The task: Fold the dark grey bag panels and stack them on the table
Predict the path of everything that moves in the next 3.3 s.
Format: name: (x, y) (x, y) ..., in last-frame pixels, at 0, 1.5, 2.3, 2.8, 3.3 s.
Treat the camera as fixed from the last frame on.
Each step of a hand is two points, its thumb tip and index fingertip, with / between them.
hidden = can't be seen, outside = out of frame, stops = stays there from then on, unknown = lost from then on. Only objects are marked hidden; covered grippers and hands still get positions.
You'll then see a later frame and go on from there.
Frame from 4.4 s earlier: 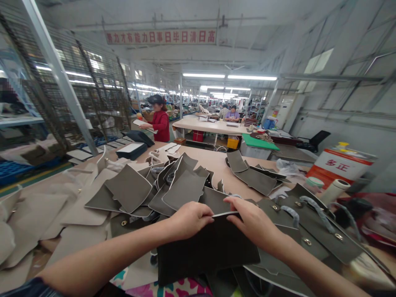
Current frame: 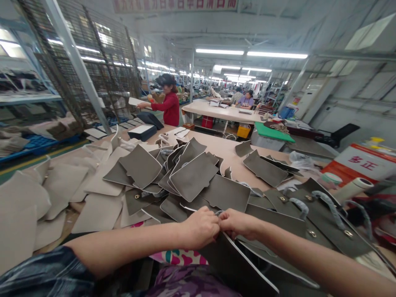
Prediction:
dark grey bag panel: (235, 262) (222, 246) (223, 228) (221, 229) (218, 229)
left hand: (215, 242)/(213, 236) (220, 236)/(218, 230) (198, 202)/(203, 200) (213, 207)/(216, 206) (219, 207)/(222, 207)
right hand: (222, 232)/(222, 232) (230, 218)/(231, 224) (241, 205)/(242, 209) (233, 204)/(239, 207) (238, 207)/(236, 202)

